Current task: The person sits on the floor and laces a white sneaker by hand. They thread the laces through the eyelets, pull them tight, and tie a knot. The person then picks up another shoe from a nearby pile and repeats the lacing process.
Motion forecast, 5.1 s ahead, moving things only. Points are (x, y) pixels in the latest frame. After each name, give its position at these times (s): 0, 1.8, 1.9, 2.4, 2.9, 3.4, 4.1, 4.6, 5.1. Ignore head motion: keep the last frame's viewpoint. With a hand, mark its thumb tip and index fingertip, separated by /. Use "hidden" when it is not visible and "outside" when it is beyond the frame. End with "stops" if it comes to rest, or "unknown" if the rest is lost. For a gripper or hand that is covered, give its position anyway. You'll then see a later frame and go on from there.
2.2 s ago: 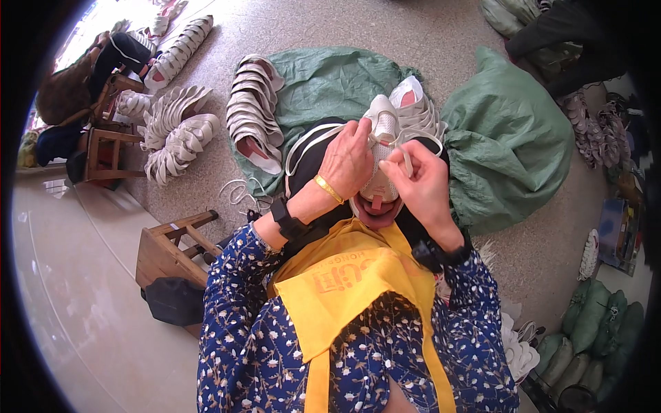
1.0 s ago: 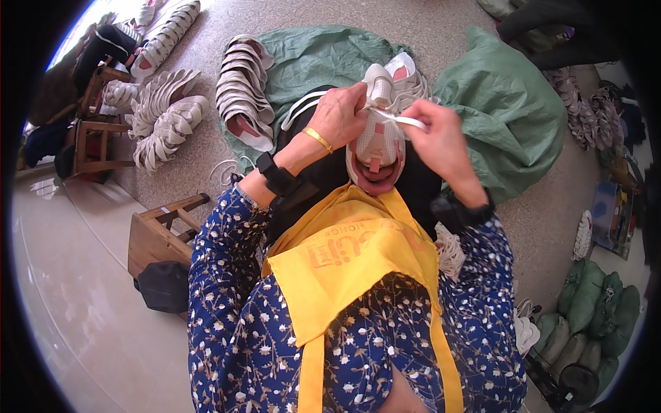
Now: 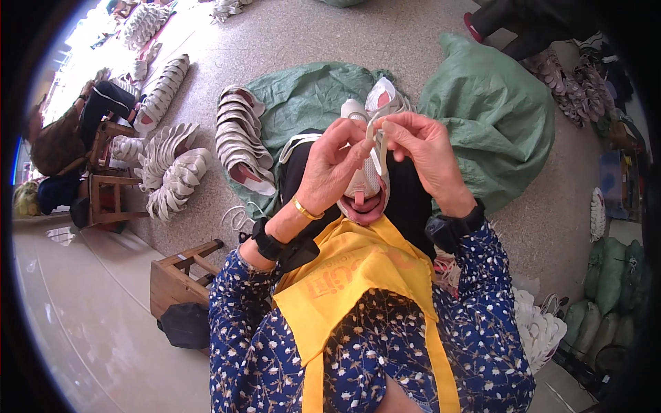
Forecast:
white shoelace: (375, 136) hidden (368, 101) (377, 135) (351, 145) (354, 146) stops
left hand: (369, 141)/(371, 144) (359, 143)/(349, 123) (350, 141)/(338, 126) (332, 154)/(319, 148) (214, 177)/(208, 180) (337, 133)/(336, 124) (328, 135)/(330, 131) (335, 144)/(331, 139) (343, 140)/(333, 136)

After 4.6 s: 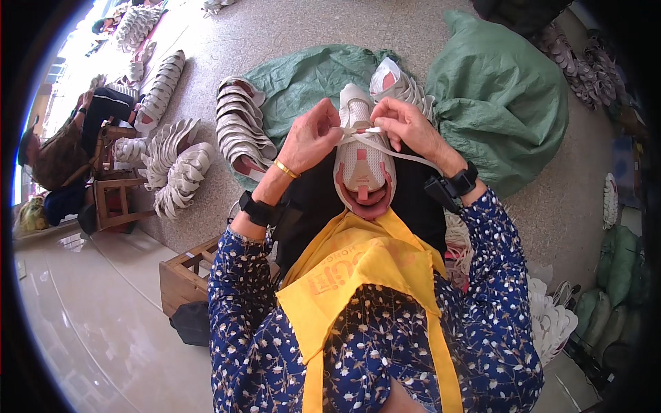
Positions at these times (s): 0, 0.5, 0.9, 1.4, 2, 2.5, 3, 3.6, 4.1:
left hand: (336, 131)/(331, 125) (345, 126)/(334, 123) (341, 131)/(335, 122) (339, 127)/(332, 120) (341, 128)/(337, 122) (351, 140)/(341, 136) (345, 141)/(336, 133) (322, 154)/(311, 152) (321, 154)/(312, 153)
right hand: (376, 123)/(375, 120) (375, 122)/(376, 118) (379, 114)/(380, 112) (384, 149)/(391, 151) (410, 158)/(418, 162) (410, 165)/(419, 164) (383, 128)/(383, 121) (380, 147)/(386, 144) (379, 136)/(378, 129)

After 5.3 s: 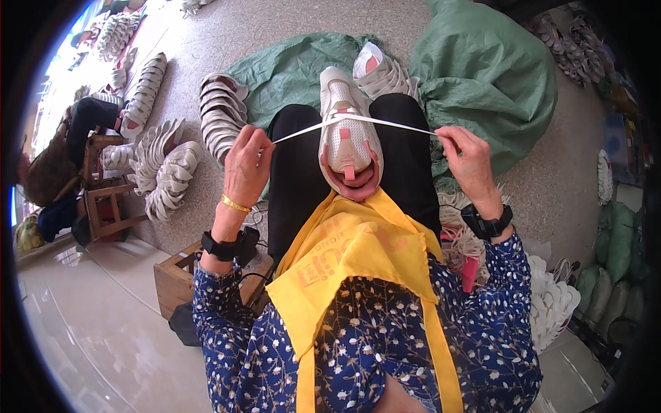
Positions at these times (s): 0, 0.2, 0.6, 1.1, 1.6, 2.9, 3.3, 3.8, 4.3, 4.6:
left hand: (269, 144)/(264, 144) (241, 152)/(238, 151) (160, 187)/(158, 190) (145, 196)/(144, 199) (229, 180)/(226, 183) (316, 126)/(314, 127) (323, 116)/(319, 117) (321, 122)/(315, 123) (324, 122)/(318, 121) (322, 119)/(312, 117)
right hand: (443, 136)/(442, 132) (463, 144)/(461, 140) (517, 167)/(515, 163) (531, 174)/(528, 175) (463, 151)/(457, 151) (367, 118)/(368, 116) (368, 118)/(370, 115) (370, 117)/(372, 115) (370, 118)/(375, 112) (371, 115)/(379, 114)

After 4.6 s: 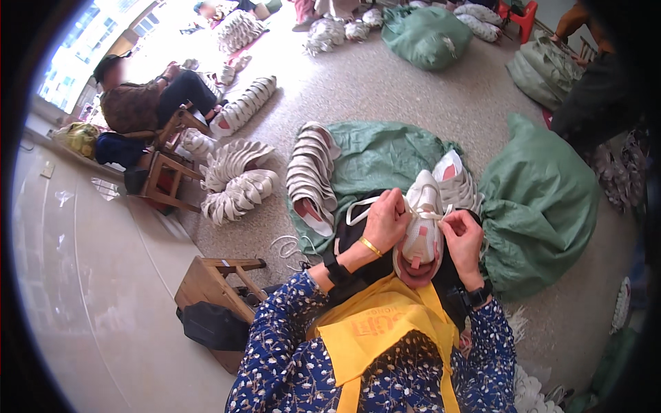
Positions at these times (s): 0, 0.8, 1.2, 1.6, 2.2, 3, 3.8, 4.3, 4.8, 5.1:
white shoelace: (426, 215) (423, 211) (426, 213) (425, 214) (428, 212) (421, 212) (419, 209) (417, 216) (419, 210) (439, 208)
left hand: (406, 211)/(400, 207) (410, 220)/(409, 207) (411, 221)/(410, 207) (413, 222)/(410, 208) (417, 223)/(414, 209) (414, 221)/(411, 210) (413, 216)/(411, 210) (402, 213)/(402, 208) (425, 229)/(428, 215) (432, 224)/(430, 225)
right hand: (442, 221)/(448, 222) (439, 224)/(439, 218) (441, 227)/(442, 220) (440, 233)/(438, 227) (445, 226)/(442, 221) (422, 220)/(424, 217) (416, 219)/(418, 217) (424, 226)/(426, 222) (432, 209)/(431, 213) (471, 190)/(466, 200)

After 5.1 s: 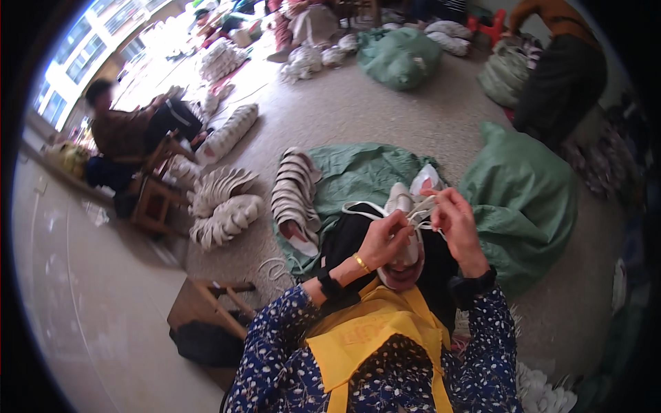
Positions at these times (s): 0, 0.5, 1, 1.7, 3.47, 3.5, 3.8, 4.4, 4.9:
white shoelace: (413, 214) (400, 227) (400, 226) (406, 231) (402, 229) (402, 230) (402, 229) (401, 228) (397, 228)
left hand: (410, 230)/(407, 231) (230, 199)/(232, 205) (374, 227)/(371, 216) (394, 230)/(387, 222) (361, 240)/(352, 236) (361, 239)/(353, 236) (358, 237)/(351, 234) (315, 233)/(314, 232) (226, 227)/(222, 228)
right hand: (441, 192)/(437, 202) (528, 245)/(528, 251) (439, 237)/(438, 233) (470, 258)/(471, 264) (428, 246)/(431, 238) (429, 245)/(432, 237) (434, 241)/(436, 235) (462, 244)/(461, 240) (514, 262)/(511, 258)

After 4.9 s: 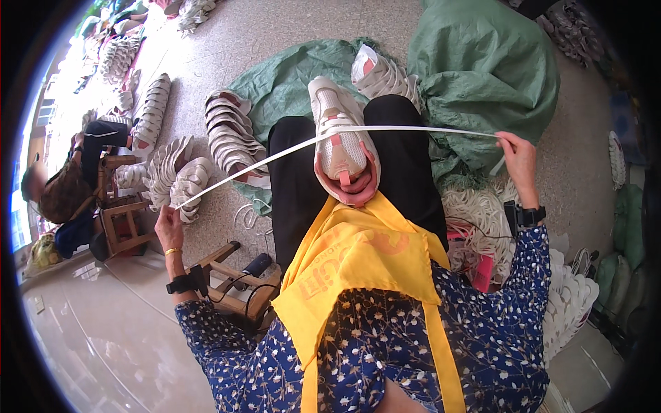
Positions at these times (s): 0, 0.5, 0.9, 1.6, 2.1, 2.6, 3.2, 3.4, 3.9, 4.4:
left hand: (175, 209)/(172, 212) (164, 216)/(161, 218) (135, 183)/(134, 183) (308, 150)/(302, 149) (309, 145)/(306, 145) (310, 135)/(308, 136) (316, 141)/(311, 140) (314, 140)/(311, 137) (322, 139)/(309, 140) (324, 140)/(312, 140)
right hand: (504, 138)/(499, 132) (513, 141)/(511, 142) (516, 98)/(508, 94) (367, 120)/(364, 117) (368, 126)/(366, 122) (364, 127)/(367, 125) (372, 125)/(372, 124) (371, 125)/(372, 124) (369, 125)/(381, 121) (372, 132)/(367, 122)

